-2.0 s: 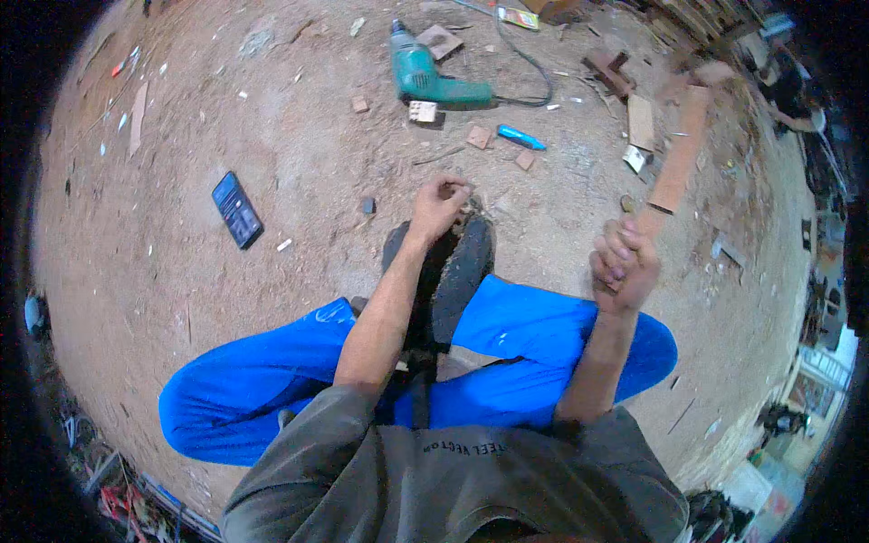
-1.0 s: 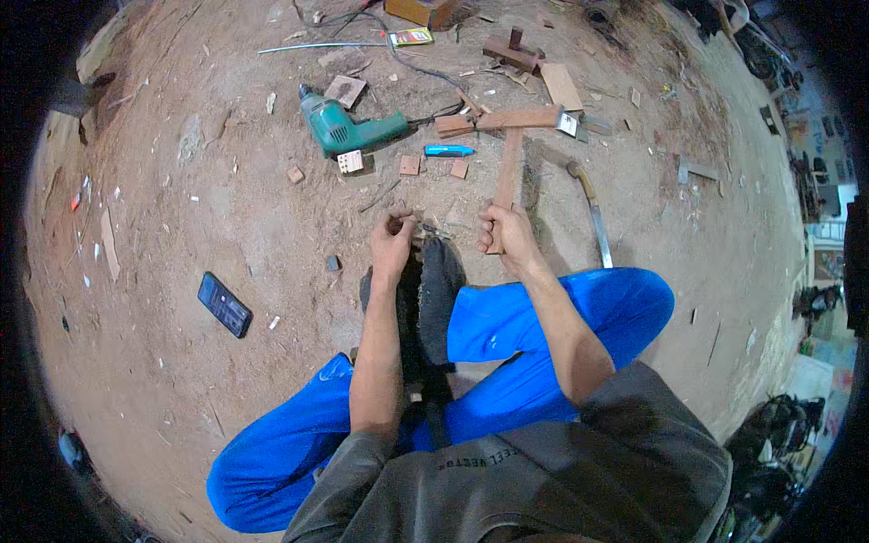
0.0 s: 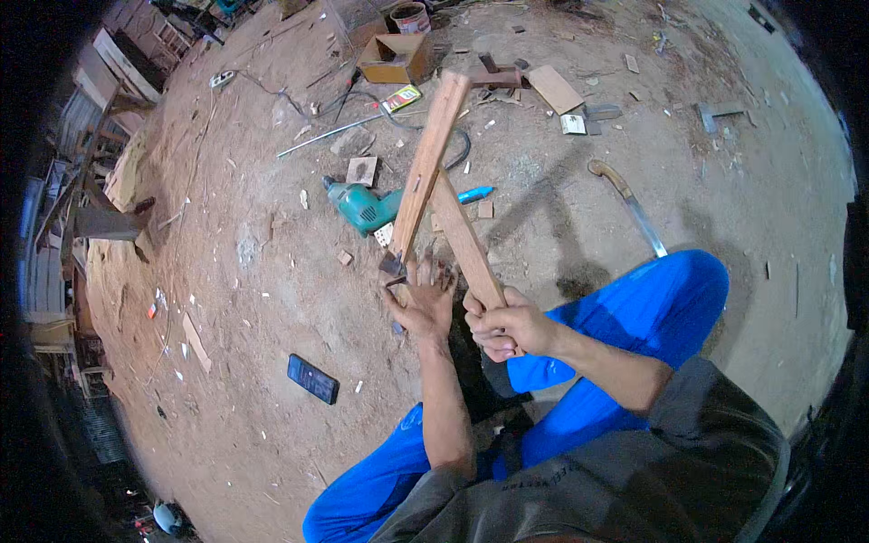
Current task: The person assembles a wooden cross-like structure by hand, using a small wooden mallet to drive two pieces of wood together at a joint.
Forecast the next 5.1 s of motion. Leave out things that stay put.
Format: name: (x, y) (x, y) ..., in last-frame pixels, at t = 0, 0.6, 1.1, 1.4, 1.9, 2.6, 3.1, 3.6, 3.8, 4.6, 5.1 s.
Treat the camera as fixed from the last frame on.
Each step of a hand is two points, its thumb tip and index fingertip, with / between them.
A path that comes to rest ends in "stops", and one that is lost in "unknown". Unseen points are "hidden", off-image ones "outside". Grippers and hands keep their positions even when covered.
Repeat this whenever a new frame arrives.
T-shaped wooden assembly: (430, 176) (413, 175) (426, 296) (427, 285) (422, 183) (476, 162) (474, 155) (472, 162) (470, 150) (419, 172) (403, 216)
left hand: (378, 289)/(412, 254) (362, 310)/(391, 262) (366, 301)/(375, 273) (367, 292)/(375, 267) (425, 269)/(436, 257) (423, 273)/(434, 263) (425, 271)/(434, 263) (430, 271)/(437, 263) (428, 271)/(436, 262) (404, 269)/(391, 262) (402, 246)/(384, 240)
right hand: (473, 329)/(482, 319) (501, 313)/(505, 300) (507, 328)/(514, 331) (520, 296)/(519, 284) (496, 277)/(507, 273) (498, 255)/(501, 282) (513, 242)/(512, 263) (499, 253)/(504, 273) (498, 260)/(497, 270) (492, 268)/(498, 288) (500, 275)/(501, 290)

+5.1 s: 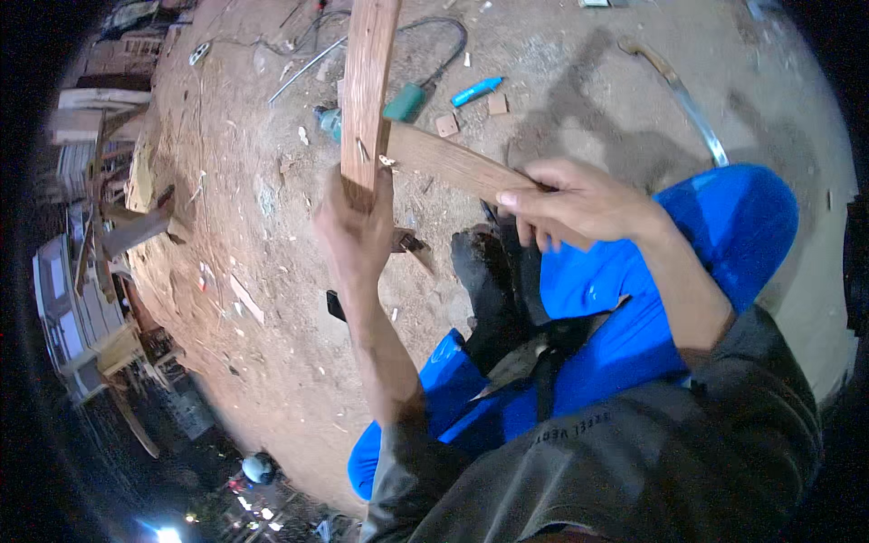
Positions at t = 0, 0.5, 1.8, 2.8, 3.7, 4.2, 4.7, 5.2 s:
T-shaped wooden assembly: (376, 141) (408, 149) (451, 204) (467, 213) (442, 172) (425, 199) (442, 211) (452, 231)
left hand: (388, 173)/(368, 169) (415, 194)/(417, 209) (455, 268)/(468, 214) (455, 283)/(463, 220) (486, 221)/(419, 168) (490, 225)/(430, 180) (494, 227)/(463, 188) (486, 236)/(462, 203)
right hand: (508, 195)/(516, 210) (514, 174)/(530, 161) (528, 188)/(502, 135) (510, 220)/(491, 145) (503, 209)/(500, 187) (505, 212)/(502, 190) (499, 241)/(501, 199) (497, 241)/(500, 196)

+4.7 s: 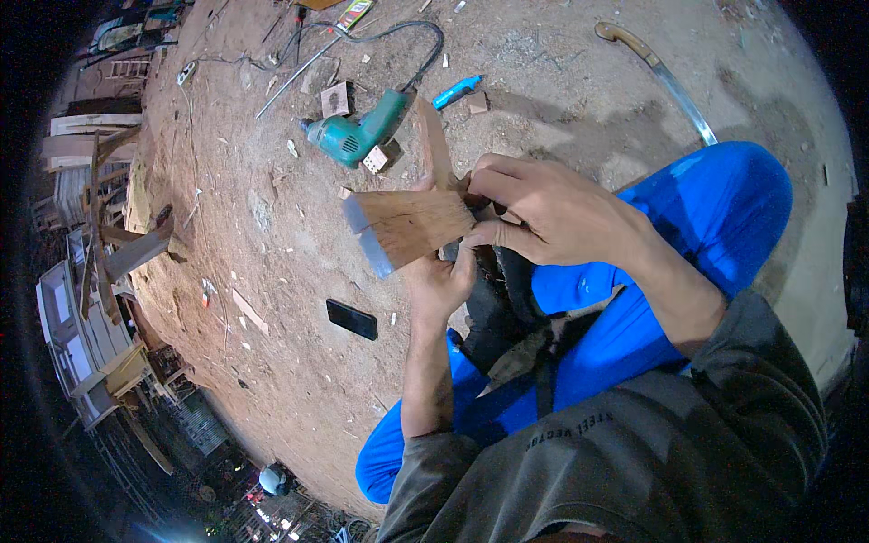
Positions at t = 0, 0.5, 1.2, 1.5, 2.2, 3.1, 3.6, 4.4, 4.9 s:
T-shaped wooden assembly: (421, 217) (435, 235) (449, 228) (459, 234) (502, 179) (494, 162) (485, 139) (490, 155) (456, 180)
left hand: (475, 228)/(442, 192) (471, 237)/(444, 206) (485, 252)/(427, 201) (495, 247)/(446, 195) (511, 226)/(477, 178) (510, 225)/(459, 175) (501, 245)/(449, 174) (495, 216)/(461, 143) (487, 237)/(418, 165)
right hand: (477, 243)/(477, 200) (476, 243)/(476, 198) (469, 262)/(473, 206) (481, 266)/(480, 211) (518, 236)/(518, 198) (537, 199)/(516, 167) (528, 176)/(517, 142) (524, 153)/(519, 132) (480, 196)/(487, 187)

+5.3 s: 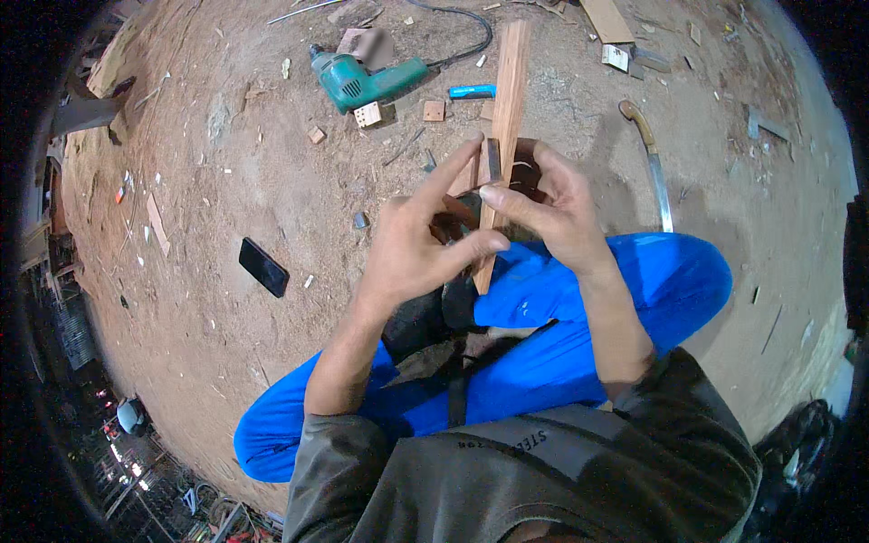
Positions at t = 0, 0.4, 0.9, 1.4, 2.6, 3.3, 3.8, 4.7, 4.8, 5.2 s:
T-shaped wooden assembly: (500, 156) (465, 162) (470, 139) (462, 147) (431, 171) (465, 155) (426, 143) (408, 141) stops
small wooden mallet: outside outside outside outside outside (578, 43) (573, 105) (479, 97) (523, 122) (503, 137)
left hand: (503, 242)/(469, 147) (482, 219)/(458, 179) (468, 169)/(437, 162) (436, 185)/(422, 159) (414, 202)/(403, 173) (444, 199)/(429, 176) (429, 186)/(407, 185) (422, 176)/(400, 183) stops
right hand: (491, 193)/(491, 151) (483, 206)/(470, 159) (504, 164)/(509, 136) (622, 168)/(629, 165) (631, 52)/(638, 46) (588, 51)/(592, 47) (560, 154)/(550, 183) (457, 175)/(468, 178) (461, 183)/(466, 176) (459, 189)/(471, 176)

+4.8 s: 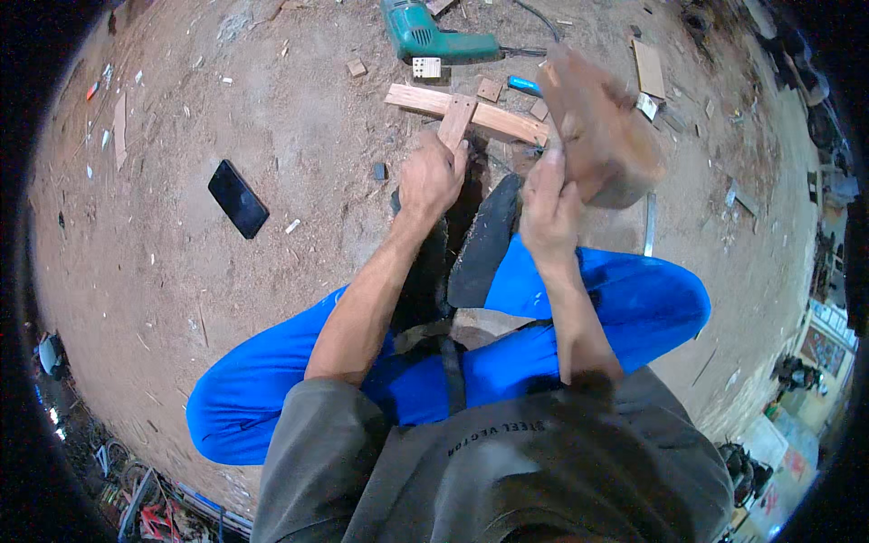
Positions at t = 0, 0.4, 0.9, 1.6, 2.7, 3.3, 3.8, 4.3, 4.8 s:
T-shaped wooden assembly: (462, 111) (460, 110) (452, 107) (466, 117) (478, 125) (471, 119) (457, 118) (450, 135) (461, 119)
small wooden mallet: (600, 133) (575, 138) (517, 116) (541, 98) (531, 103) (562, 124) (508, 124) (491, 118) (569, 88)
left hand: (462, 146)/(434, 148) (462, 146)/(433, 148) (455, 139)/(427, 146) (466, 150)/(438, 153) (477, 156)/(447, 156) (469, 153)/(441, 161) (464, 151)/(435, 154) stops
right hand: (528, 164)/(524, 160) (522, 169)/(526, 161) (505, 165)/(507, 155) (530, 138)/(515, 138) (541, 146)/(546, 149) (528, 156)/(525, 150) (496, 165)/(498, 163) (496, 162)/(499, 166) (550, 130)/(541, 144)

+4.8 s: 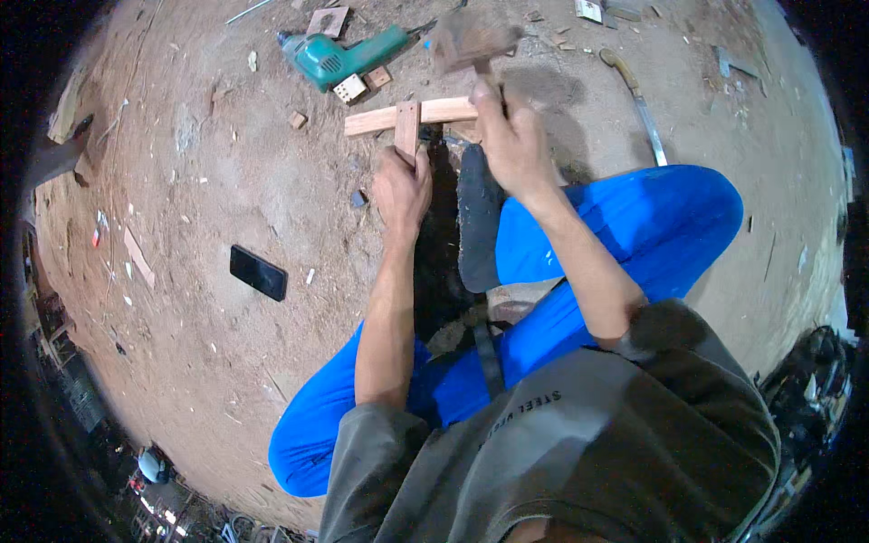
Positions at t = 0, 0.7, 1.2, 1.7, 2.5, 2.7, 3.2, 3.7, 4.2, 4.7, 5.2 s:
T-shaped wooden assembly: (409, 117) (411, 113) (404, 116) (417, 117) (436, 111) (418, 106) (412, 102) (415, 89) (423, 72) (401, 74) (406, 79)
small wooden mallet: (472, 41) (480, 80) (456, 88) (472, 79) (466, 82) (480, 82) (476, 274) (470, 263) (418, 107) (452, 216) (441, 195)
left hand: (423, 149)/(401, 160) (394, 147)/(383, 122) (402, 157)/(379, 136) (394, 207)/(392, 150) (435, 85)/(421, 51) (414, 46)/(400, 18) (412, 27)/(395, 11) (446, 11)/(415, 15) outside outside (342, 98)/(332, 104)
right hand: (477, 91)/(485, 107) (484, 110)/(482, 114) (463, 109)/(465, 121) (481, 106)/(474, 123) (471, 116)/(474, 129) (491, 112)/(489, 122) (521, 258)/(525, 222) (503, 231)/(507, 206) (467, 132)/(480, 109) (475, 182)/(479, 156) (475, 148)/(466, 126)

